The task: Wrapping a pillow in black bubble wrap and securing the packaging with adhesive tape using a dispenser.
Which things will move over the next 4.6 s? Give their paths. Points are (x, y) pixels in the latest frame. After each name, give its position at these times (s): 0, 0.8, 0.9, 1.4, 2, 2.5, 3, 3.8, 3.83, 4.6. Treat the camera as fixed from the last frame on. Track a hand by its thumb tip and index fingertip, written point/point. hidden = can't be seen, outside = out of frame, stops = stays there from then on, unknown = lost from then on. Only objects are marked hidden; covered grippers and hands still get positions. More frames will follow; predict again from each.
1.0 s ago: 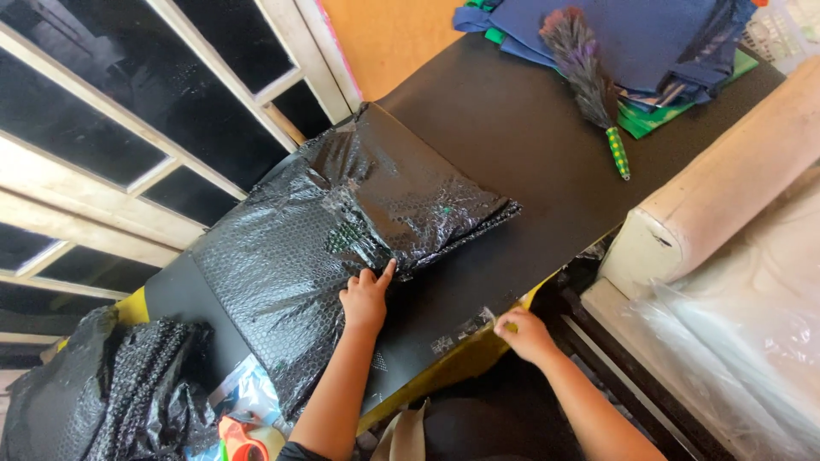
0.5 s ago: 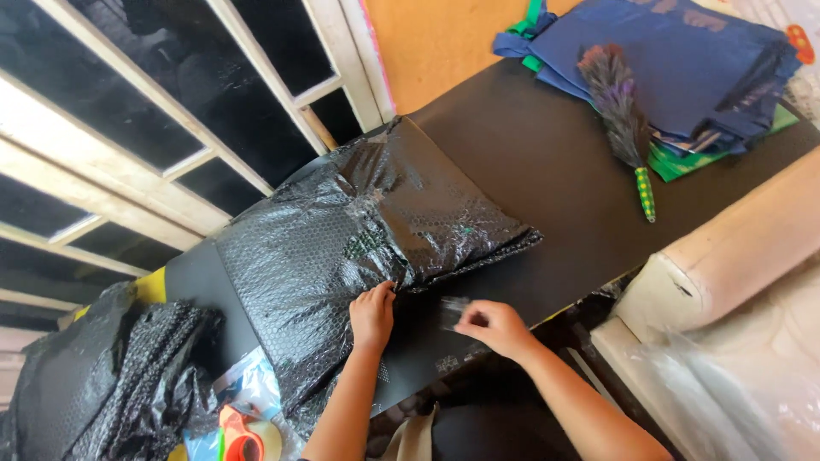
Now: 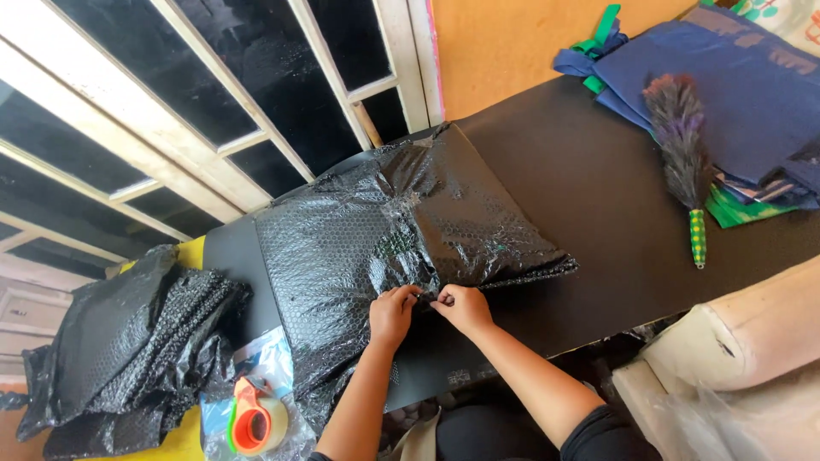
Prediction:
left hand: (415, 298)/(420, 294) (415, 300)/(419, 288) (414, 300)/(419, 290) (421, 298)/(418, 291) (420, 297)/(415, 283) (376, 339)/(372, 328) (311, 396)/(295, 396) (346, 423)/(312, 388) (347, 421)/(315, 387) (333, 378)/(327, 371)
right hand: (433, 306)/(439, 302) (431, 297)/(439, 300) (430, 297)/(438, 297) (425, 281)/(431, 282) (426, 288)/(425, 281) (427, 305)/(411, 282) (413, 306)/(408, 304) (371, 394)/(357, 391) (372, 396)/(360, 395) (330, 361)/(333, 364)

